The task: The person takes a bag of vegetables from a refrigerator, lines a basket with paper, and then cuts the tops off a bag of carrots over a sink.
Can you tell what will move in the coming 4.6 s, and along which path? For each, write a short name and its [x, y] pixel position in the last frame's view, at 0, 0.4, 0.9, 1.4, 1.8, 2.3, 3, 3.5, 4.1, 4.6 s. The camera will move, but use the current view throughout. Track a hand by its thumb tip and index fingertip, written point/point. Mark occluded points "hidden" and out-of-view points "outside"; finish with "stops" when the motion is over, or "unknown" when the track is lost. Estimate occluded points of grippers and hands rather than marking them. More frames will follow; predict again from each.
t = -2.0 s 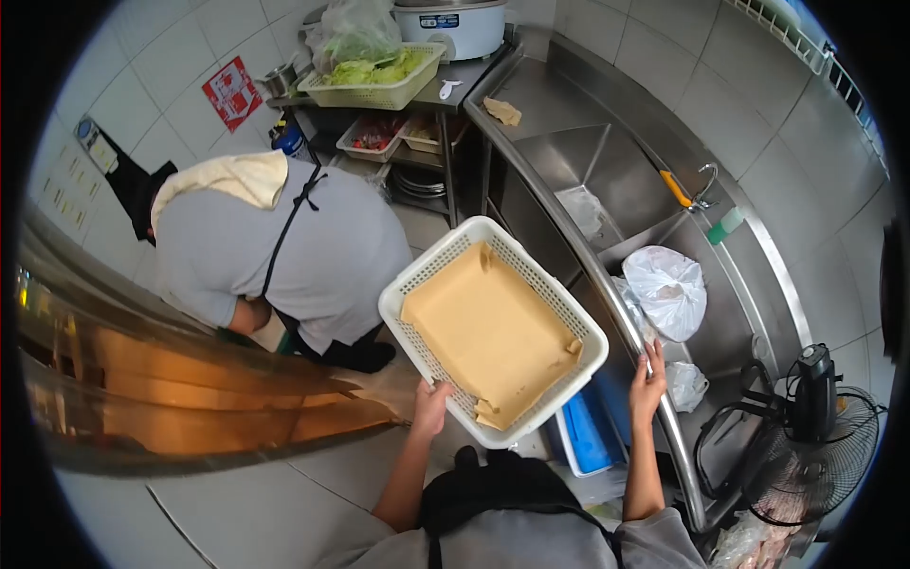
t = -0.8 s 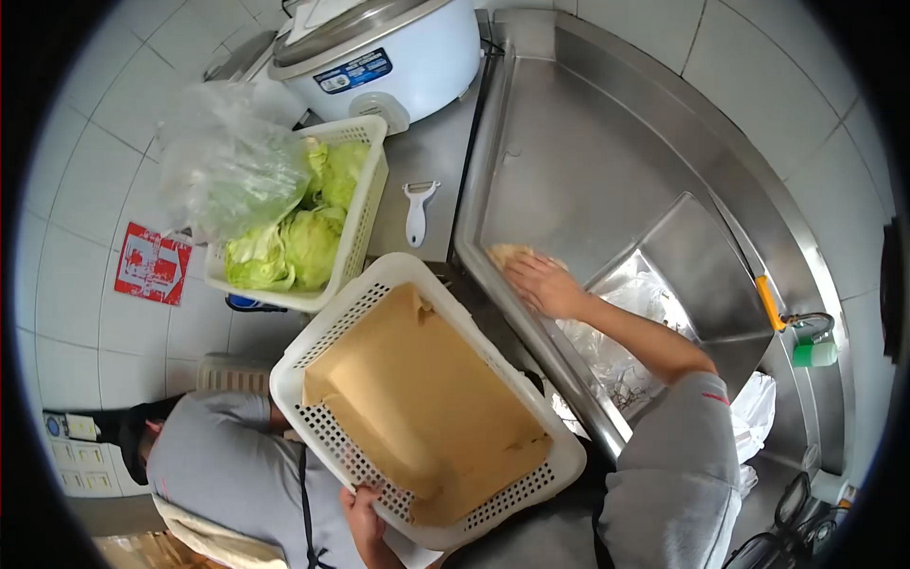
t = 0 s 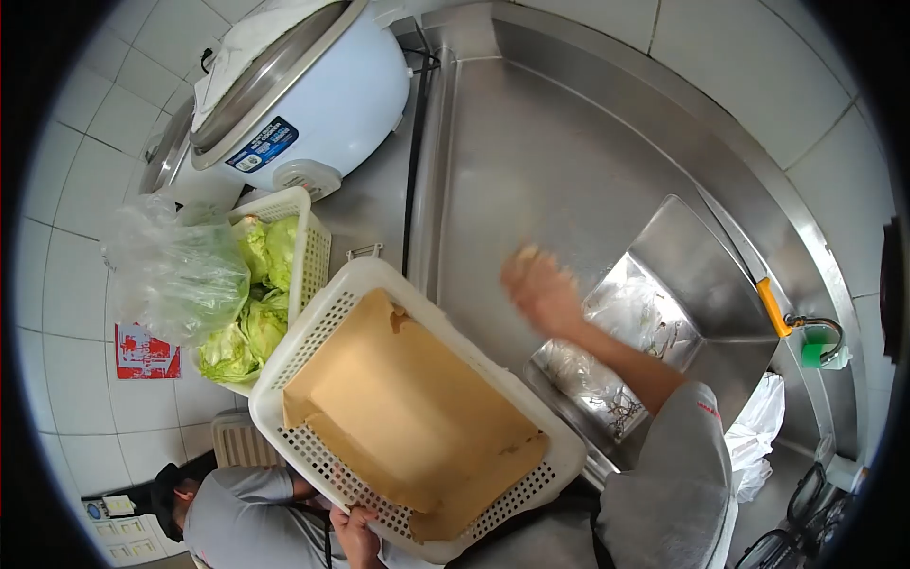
white basket lined with brown paper: [415, 413] [457, 354] [481, 300] [527, 265] [516, 214] stops
crumpled brown paper towel: [530, 265] [568, 167] [565, 137] [655, 159] stops
left hand: [370, 515]/[356, 482] [380, 457]/[370, 430] [399, 392]/[392, 360] [457, 308]/[459, 280] [416, 316]/[400, 291] [392, 491]/[388, 481] [403, 463]/[390, 456] [433, 478]/[429, 470] [452, 468]/[453, 462] [445, 473]/[448, 467]
right hand: [528, 282]/[520, 261] [549, 182]/[542, 161] [565, 138]/[568, 118] [667, 165]/[663, 140] [614, 203]/[605, 178] [385, 423]/[393, 419] [393, 341]/[390, 327] [436, 364]/[430, 350] [388, 329]/[373, 311] [405, 347]/[405, 335]

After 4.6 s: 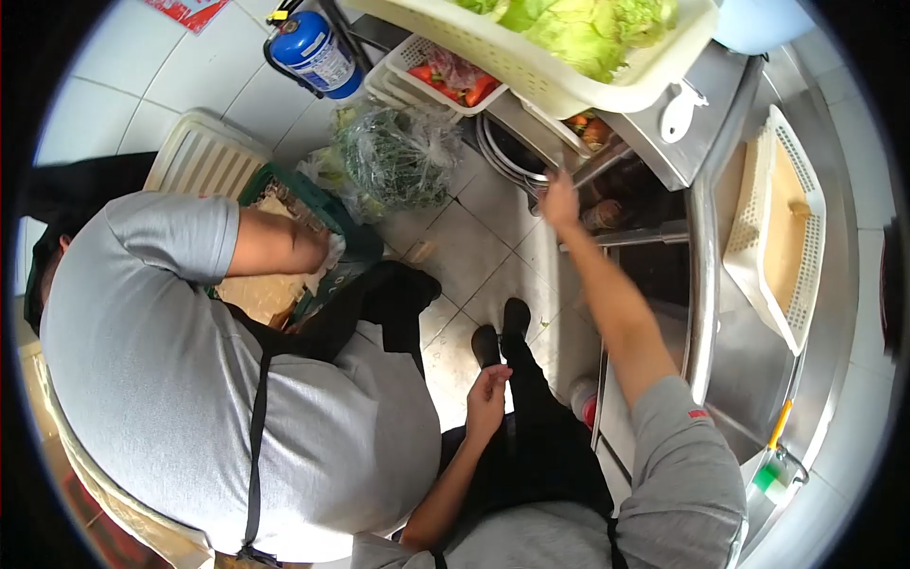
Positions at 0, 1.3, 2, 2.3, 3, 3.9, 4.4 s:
left hand: [502, 374]/[505, 366] [544, 317]/[543, 301] [590, 311]/[597, 295] [576, 290]/[579, 275] [515, 368]/[494, 328] [443, 418]/[413, 398] [534, 221]/[520, 204]
right hand: [539, 191]/[547, 179] [775, 354]/[761, 339] [715, 429]/[719, 427] [687, 413]/[699, 404] [559, 86]/[572, 88] [553, 75]/[564, 75] [548, 103]/[558, 99]

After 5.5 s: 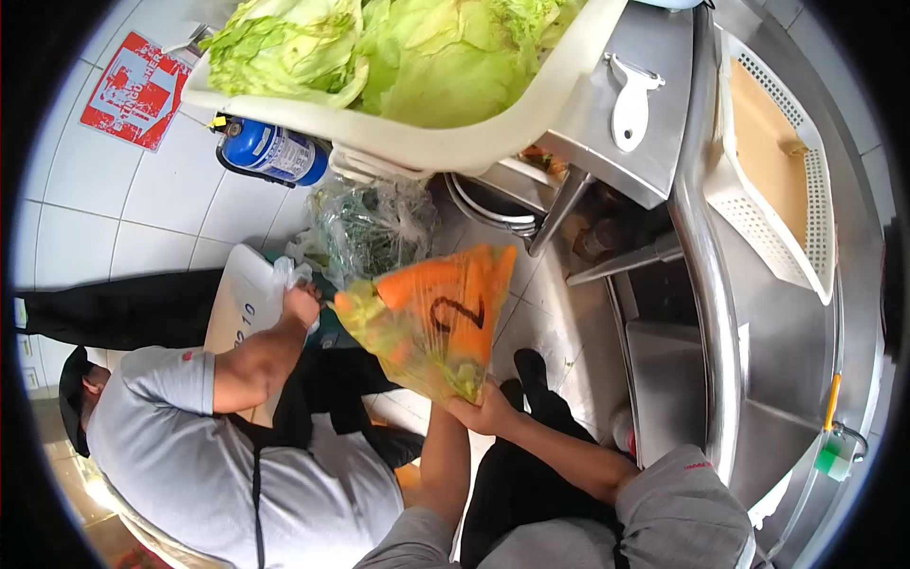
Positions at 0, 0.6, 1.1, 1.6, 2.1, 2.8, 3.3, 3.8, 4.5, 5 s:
white basket lined with brown paper: [769, 164] [769, 164] [769, 164] [785, 126] [785, 118] stops
yellow plastic bag of carrots: [429, 319] [559, 442] [681, 396] [705, 377] [760, 334] [783, 281] [805, 280] [802, 290] [793, 293] [791, 283]
left hand: [414, 317]/[444, 295] [447, 425]/[512, 400] [697, 401]/[677, 343] [761, 388]/[743, 367] [821, 332]/[798, 275] [828, 309]/[852, 272] [831, 314]/[836, 309] [826, 353]/[825, 343] [815, 342]/[845, 312] [822, 332]/[840, 305]
right hand: [446, 397]/[437, 382] [663, 536]/[657, 530] [823, 397]/[802, 402] [835, 264]/[848, 236] [845, 307]/[835, 273] [840, 343]/[816, 333] [849, 326]/[852, 324] [841, 340]/[843, 319] [841, 344]/[840, 326] [820, 352]/[829, 324]

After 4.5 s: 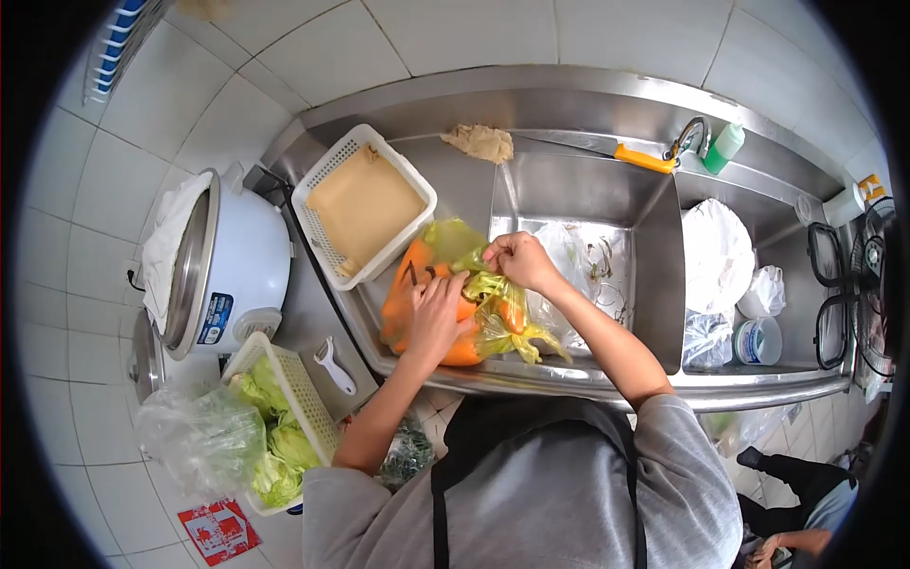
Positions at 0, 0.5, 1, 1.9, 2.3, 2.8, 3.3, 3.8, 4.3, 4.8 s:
long knife with yellow handle: [609, 152] [609, 152] [609, 152] [608, 152] [625, 179] [591, 247] [616, 260] [634, 258] [488, 205] [456, 170]
large carrot: hidden hidden hidden [457, 265] [553, 258] [563, 268] [527, 242] [382, 234] [379, 245] [379, 245]
green carrot top: hidden hidden hidden [376, 243] [555, 214] [578, 254] stops
left hand: [471, 318]/[463, 275] [463, 315]/[452, 287] [473, 312]/[463, 282] [421, 229]/[411, 221] [572, 249]/[565, 244] [578, 267]/[562, 245] [540, 235]/[519, 205] [386, 213]/[377, 203] [452, 294]/[453, 272] [432, 281]/[436, 262]
right hand: [505, 256]/[491, 254] [497, 292]/[483, 272] [513, 294]/[501, 270] [635, 160]/[629, 139] [639, 199]/[647, 193] [620, 300]/[633, 295] [630, 297]/[643, 293] [646, 302]/[657, 308] [496, 263]/[519, 236] [493, 226]/[498, 209]

